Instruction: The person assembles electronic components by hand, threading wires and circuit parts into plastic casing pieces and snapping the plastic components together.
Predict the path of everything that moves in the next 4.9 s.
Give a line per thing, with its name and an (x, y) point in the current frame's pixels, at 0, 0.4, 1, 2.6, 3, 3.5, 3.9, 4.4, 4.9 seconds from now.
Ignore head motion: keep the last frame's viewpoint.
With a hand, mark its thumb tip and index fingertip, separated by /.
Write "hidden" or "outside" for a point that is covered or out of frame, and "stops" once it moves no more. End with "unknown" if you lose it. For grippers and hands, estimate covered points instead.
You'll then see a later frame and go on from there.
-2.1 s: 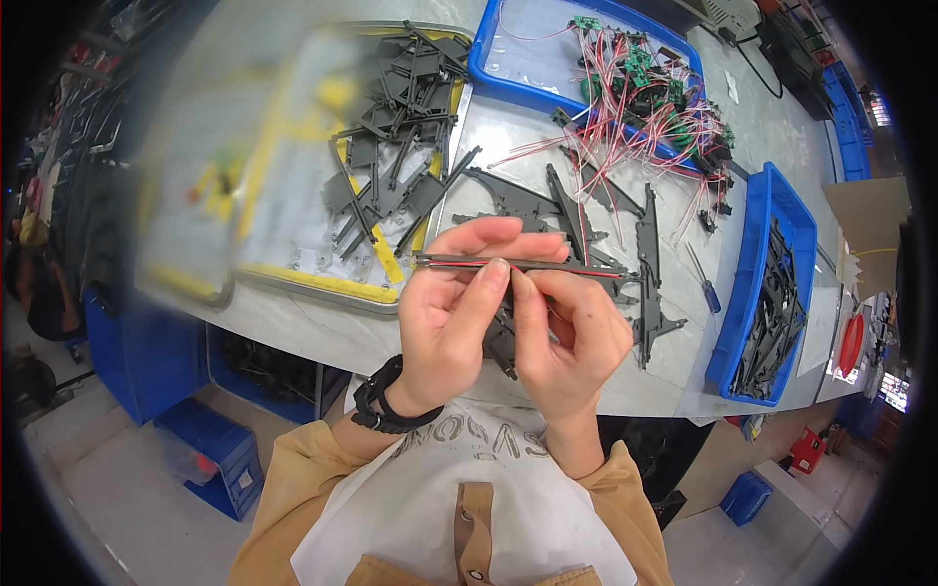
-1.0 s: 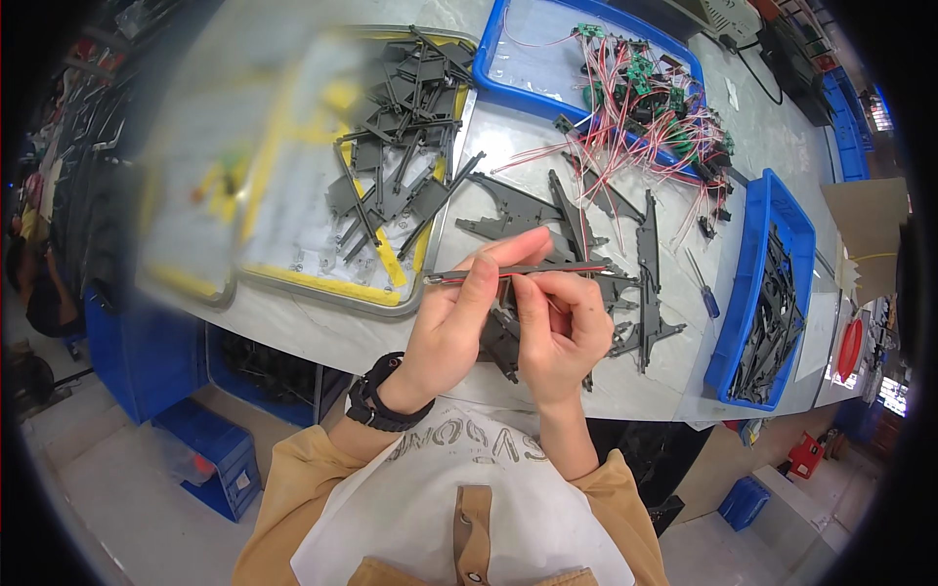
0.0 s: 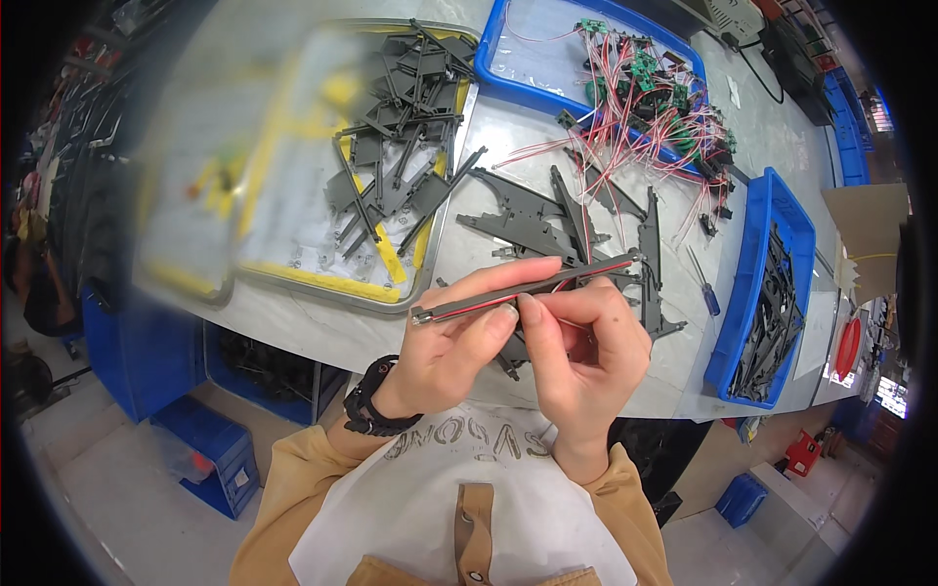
gray plastic casing with red and white wires: (525, 290) (522, 295) (516, 259) (542, 271) (513, 303) (565, 358) (568, 400) (561, 365) (547, 366)
gray triangular plastic cover: (649, 262) (649, 262) (649, 262) (649, 262) (649, 262) (714, 403) (655, 418) (611, 358) (578, 337)
left hand: (508, 312)/(546, 260) (504, 310)/(542, 265) (491, 273)/(517, 223) (541, 304)/(563, 258) (518, 373)/(529, 266) (558, 424)/(541, 394) (544, 480)/(546, 428) (571, 450)/(526, 403) (576, 413)/(525, 387)
right hand: (528, 304)/(543, 308) (522, 310)/(546, 326) (527, 312)/(570, 260) (553, 321)/(563, 323) (652, 253)/(678, 242) (687, 451)/(701, 438) (637, 430)/(637, 462) (593, 398)/(661, 301) (569, 367)/(616, 304)

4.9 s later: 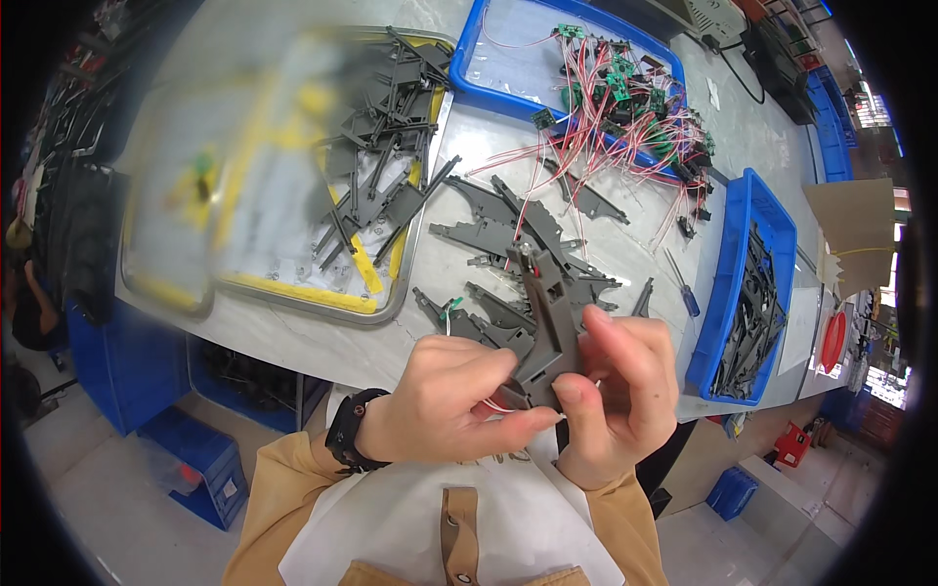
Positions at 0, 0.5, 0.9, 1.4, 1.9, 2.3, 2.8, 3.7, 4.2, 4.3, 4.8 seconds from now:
gray plastic casing with red and white wires: (520, 375) (535, 356) (524, 342) (518, 345) (518, 371) (501, 346) (477, 361) (453, 432) (465, 327) (476, 307) (535, 296)
gray triangular plastic cover: (553, 344) (555, 331) (536, 335) (531, 356) (535, 379) (509, 355) (480, 372) (455, 439) (466, 337) (480, 320) (536, 312)
left hand: (551, 420)/(500, 395) (537, 384)/(512, 368) (527, 377)/(523, 357) (515, 382)/(498, 357) (533, 431)/(514, 344) (482, 353)/(457, 308) (518, 391)/(528, 354) (519, 432)/(503, 392) (478, 372)/(460, 343) (477, 349)/(467, 326) (490, 367)/(502, 361)
right hand: (542, 376)/(586, 314) (541, 363)/(590, 323) (540, 381)/(552, 352) (540, 392)/(560, 361) (543, 395)/(562, 362) (525, 384)/(549, 339) (549, 404)/(570, 358) (528, 402)/(546, 360) (538, 395)/(538, 377) (552, 373)/(555, 358) (603, 370)/(568, 348)

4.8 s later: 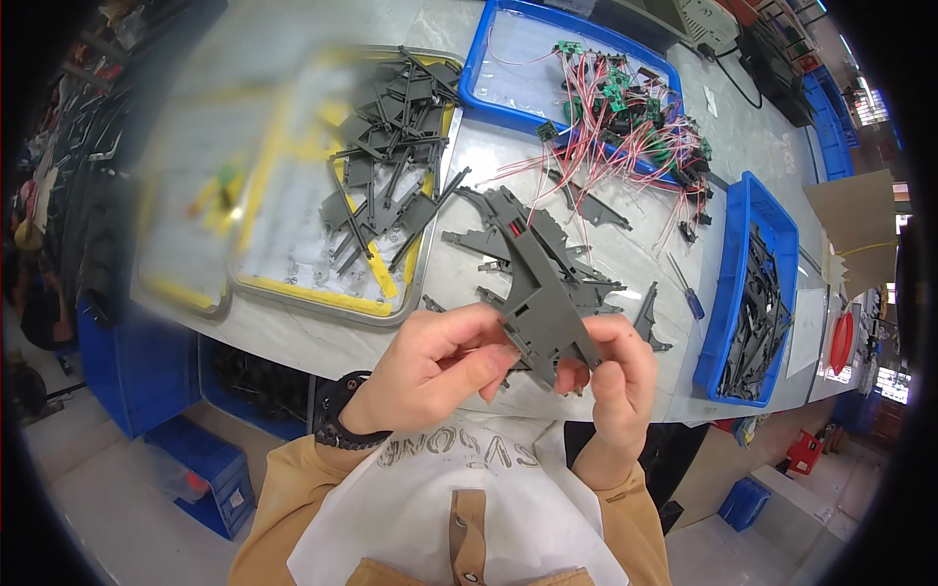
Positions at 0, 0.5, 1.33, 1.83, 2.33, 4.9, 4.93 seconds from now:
gray plastic casing with red and white wires: (542, 290) (525, 328) (509, 365) (499, 352) (113, 304) hidden hidden
gray triangular plastic cover: (544, 308) (529, 341) (516, 372) (498, 359) (115, 308) hidden hidden
left hand: (501, 356)/(512, 353) (521, 400)/(519, 273) (487, 388)/(490, 328) (524, 400)/(523, 350) (118, 317)/(131, 294) (351, 138)/(365, 107) (346, 139)/(360, 110)
right hand: (607, 356)/(574, 340) (574, 376)/(570, 367) (553, 403)/(562, 364) (572, 393)/(566, 368) (669, 405)/(648, 311) unknown

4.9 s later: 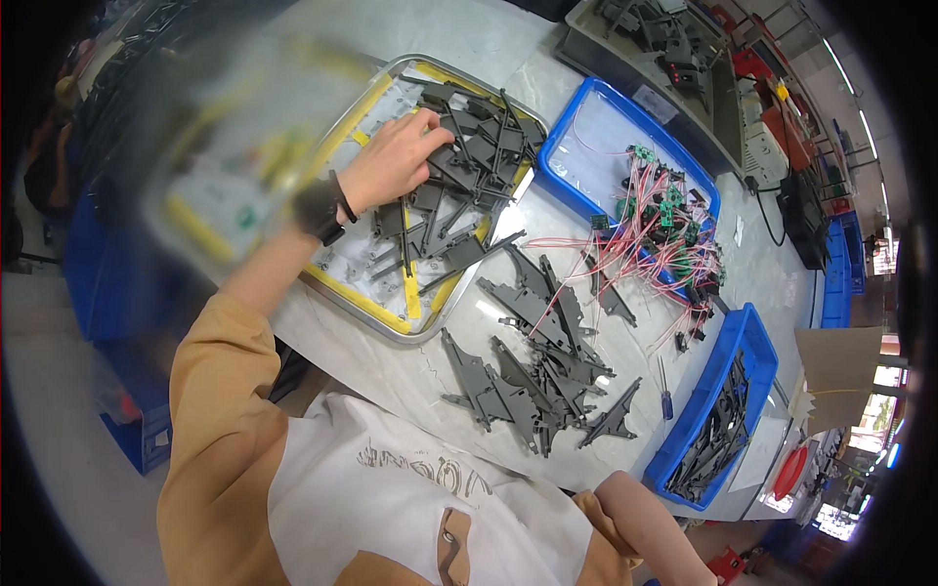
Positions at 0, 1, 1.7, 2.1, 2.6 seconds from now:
gray plastic casing with long rail: (443, 133) (385, 351) (488, 372) (502, 382) (508, 361)
green circuit board with wires: (599, 223) (622, 255) (573, 378) (553, 374) (550, 359)
left hand: (423, 157)/(447, 137) (388, 425)/(437, 341) (518, 431)/(524, 381) (524, 399)/(524, 382) (526, 374)/(520, 362)

